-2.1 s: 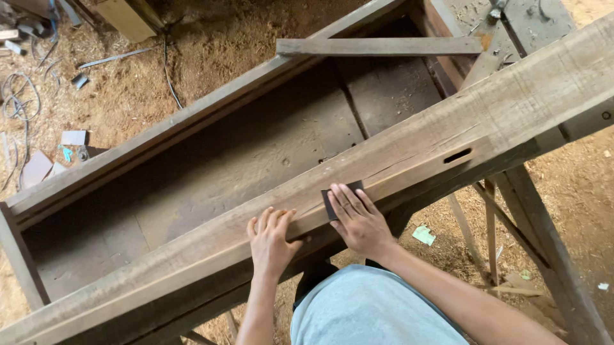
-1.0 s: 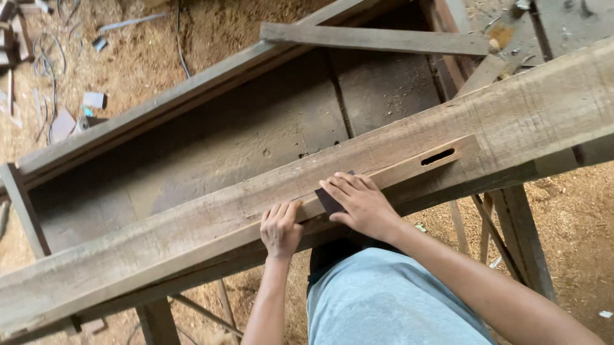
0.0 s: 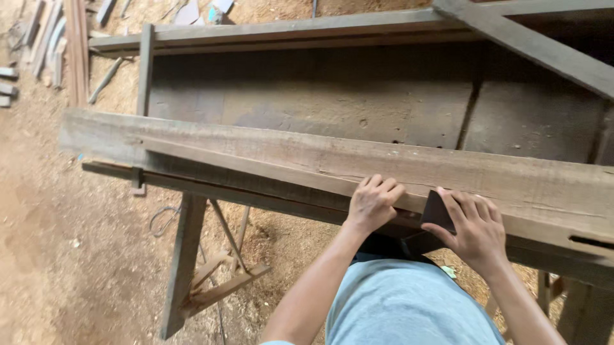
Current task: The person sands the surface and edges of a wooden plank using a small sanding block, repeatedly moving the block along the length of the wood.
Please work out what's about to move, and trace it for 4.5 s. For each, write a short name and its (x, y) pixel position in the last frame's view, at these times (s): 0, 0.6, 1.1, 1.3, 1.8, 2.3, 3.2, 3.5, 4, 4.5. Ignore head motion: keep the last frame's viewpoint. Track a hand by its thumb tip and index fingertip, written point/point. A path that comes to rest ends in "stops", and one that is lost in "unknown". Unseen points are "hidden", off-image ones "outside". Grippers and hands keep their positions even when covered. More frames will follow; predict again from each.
narrow wooden plank with a slot: (374, 192) (331, 188) (344, 185) (340, 181) (346, 176) (346, 174) (341, 187) (350, 187) (341, 188) (355, 189)
dark sandpaper pad: (444, 213) (465, 215) (473, 212) (556, 221) (556, 211) (555, 201) (602, 204) (572, 213) (567, 219) (604, 223)
left hand: (388, 203)/(398, 192) (425, 219)/(438, 197) (446, 209)/(459, 192) (456, 214)/(449, 193) (460, 217)/(447, 190) (463, 212)/(457, 175) (496, 235)/(495, 186) (484, 233)/(492, 189) (455, 234)/(460, 189) (488, 254)/(489, 188)
right hand: (426, 232)/(443, 191) (439, 227)/(455, 188) (469, 234)/(477, 192) (509, 230)/(524, 184) (526, 233)/(558, 184) (524, 215)/(547, 171) (563, 216)/(582, 179) (542, 225)/(563, 188) (535, 234)/(574, 197) (563, 232)/(610, 200)

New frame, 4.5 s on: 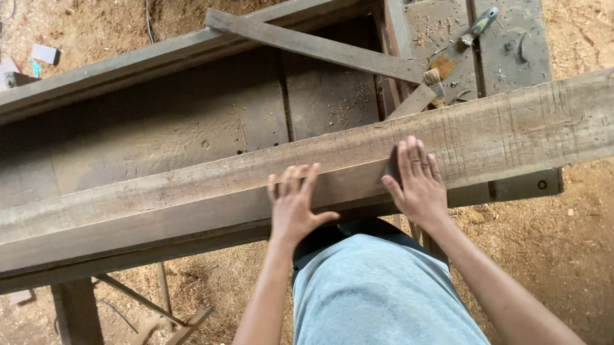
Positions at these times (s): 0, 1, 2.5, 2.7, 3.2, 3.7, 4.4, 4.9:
narrow wooden plank with a slot: (201, 214) (185, 216) (171, 223) (172, 225) (180, 225) (184, 222) (189, 218) (193, 207)
dark sandpaper pad: (401, 165) (383, 172) (379, 172) (385, 186) (389, 196) (381, 186) (387, 211) (376, 170)
left hand: (339, 222)/(317, 167) (347, 202)/(332, 151) (358, 213)/(360, 164) (369, 205)/(361, 161) (360, 202)/(360, 158) (353, 210)/(353, 162) (347, 222)/(349, 168) (350, 210)/(348, 150)
right hand: (379, 182)/(400, 146) (402, 174)/(378, 139) (378, 186)/(376, 144) (385, 184)/(381, 149) (392, 171)/(386, 150) (388, 181)/(384, 151) (373, 196)/(376, 161) (399, 160)/(360, 144)

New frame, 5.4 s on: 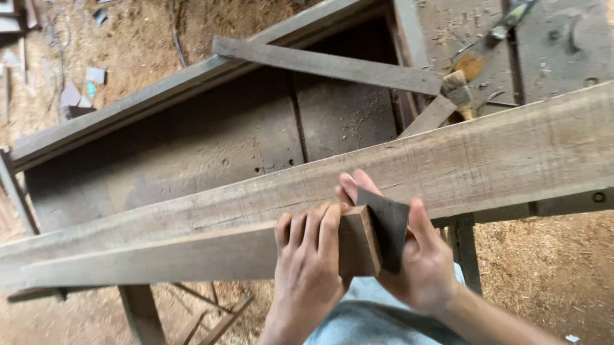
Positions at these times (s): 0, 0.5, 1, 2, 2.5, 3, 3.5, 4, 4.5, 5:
narrow wooden plank with a slot: (197, 258) (206, 250) (202, 251) (194, 258) (191, 262) (198, 258) (195, 259) (186, 267) (183, 264) (193, 250)
dark sandpaper pad: (386, 226) (361, 223) (350, 213) (362, 241) (354, 259) (343, 222) (367, 228) (348, 230) (350, 231) (387, 226)
left hand: (340, 251)/(337, 204) (336, 251)/(321, 199) (344, 246)/(326, 199) (349, 239)/(329, 194) (351, 238)/(331, 202) (346, 252)/(323, 204) (339, 257)/(315, 203) (350, 269)/(311, 216) (340, 255)/(314, 194) (369, 253)/(368, 232)
right hand: (421, 180)/(347, 166) (381, 243)/(363, 169) (355, 251)/(348, 177) (360, 251)/(348, 178) (353, 273)/(338, 199) (356, 258)/(340, 189) (388, 201)/(341, 158) (369, 265)/(350, 177) (362, 271)/(345, 182) (366, 254)/(357, 202)

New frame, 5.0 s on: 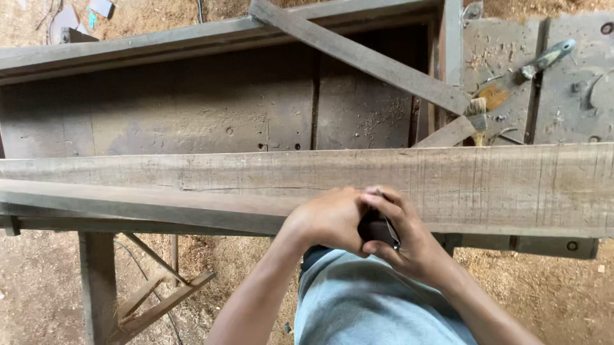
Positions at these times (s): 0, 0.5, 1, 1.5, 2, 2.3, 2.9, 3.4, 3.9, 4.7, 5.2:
narrow wooden plank with a slot: (187, 208) (183, 201) (189, 199) (162, 194) (183, 198) (187, 198) (189, 206) (197, 205) (202, 203) (202, 196) (200, 203)
dark sandpaper pad: (389, 228) (397, 214) (407, 213) (387, 189) (376, 199) (383, 198) (368, 221) (389, 205) (382, 204) (367, 189) (388, 200)
left hand: (363, 251)/(365, 230) (372, 235)/(374, 215) (344, 211)/(350, 190) (345, 203)/(355, 183) (311, 205)/(320, 186) (307, 205)/(319, 187) (314, 237)/(325, 190) (336, 228)/(335, 185) (340, 230)/(339, 184) (338, 218)/(342, 172) (333, 227)/(339, 181)
right hand: (361, 251)/(365, 198) (383, 231)/(376, 190) (387, 218)/(385, 193) (369, 197)/(379, 164) (359, 201)/(369, 182) (365, 198)/(378, 184) (358, 235)/(361, 207) (365, 221)/(391, 190) (376, 215)/(383, 187) (345, 216)/(371, 181) (358, 222)/(382, 189)

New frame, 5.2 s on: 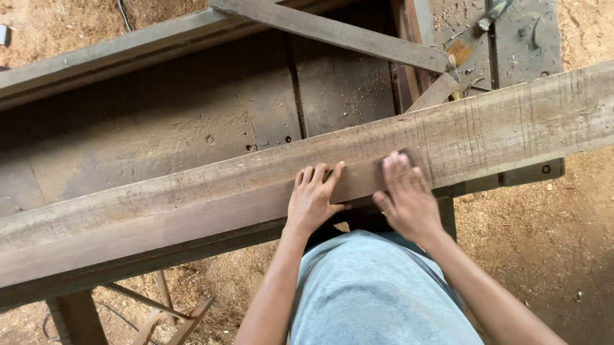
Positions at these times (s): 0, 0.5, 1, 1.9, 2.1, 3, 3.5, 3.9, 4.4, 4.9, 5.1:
narrow wooden plank with a slot: (201, 222) (196, 225) (189, 226) (181, 223) (181, 223) (187, 224) (198, 221) (189, 225) (187, 222) (171, 228) (172, 224)
dark sandpaper pad: (393, 168) (371, 171) (383, 159) (369, 175) (339, 183) (318, 183) (332, 174) (300, 186) (303, 191) (309, 189) (296, 192)
left hand: (344, 209)/(341, 162) (345, 212)/(337, 166) (324, 197)/(314, 171) (307, 201)/(306, 176) (307, 202)/(304, 176) (300, 206)/(293, 179) (294, 203)/(283, 177) (278, 219)/(257, 184) (267, 224)/(253, 184) stops
right hand: (370, 196)/(383, 159) (365, 205)/(372, 164) (356, 195)/(367, 156) (335, 199)/(354, 163) (324, 208)/(338, 169) (314, 216)/(320, 174) (311, 213)/(314, 170) (289, 220)/(300, 178) (278, 212)/(302, 176) (277, 207)/(300, 173) (272, 212)/(293, 175)

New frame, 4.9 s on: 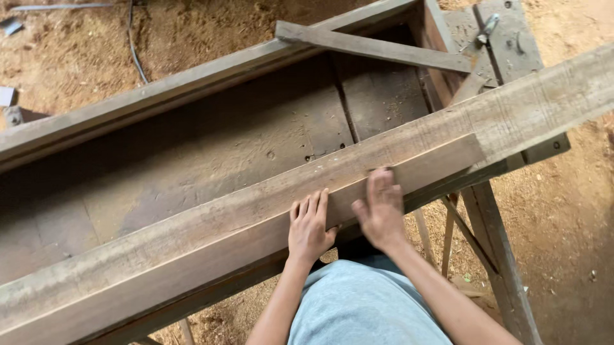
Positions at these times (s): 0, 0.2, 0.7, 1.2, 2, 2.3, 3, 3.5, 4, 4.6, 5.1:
narrow wooden plank with a slot: (245, 246) (245, 242) (264, 238) (307, 217) (298, 220) (294, 225) (276, 233) (265, 237) (290, 226) (282, 229) (267, 238)
dark sandpaper pad: (381, 182) (368, 188) (406, 169) (410, 169) (432, 152) (422, 160) (360, 190) (386, 175) (316, 204) (310, 209) (239, 244)
left hand: (335, 229)/(323, 189) (334, 230)/(323, 189) (352, 220)/(338, 184) (393, 181)/(381, 156) (384, 181)/(373, 162) (384, 187)/(372, 166) (333, 218)/(322, 193) (317, 224)/(304, 200) (302, 228)/(285, 207) (263, 266)/(231, 235) (236, 267)/(217, 232)
right hand: (351, 206)/(369, 170) (348, 211)/(360, 174) (373, 190)/(394, 159) (406, 201)/(410, 165) (430, 190)/(421, 155) (421, 194)/(419, 157) (357, 216)/(360, 182) (346, 203)/(360, 170) (324, 236)/(318, 195) (284, 243)/(290, 202) (240, 270)/(247, 225)

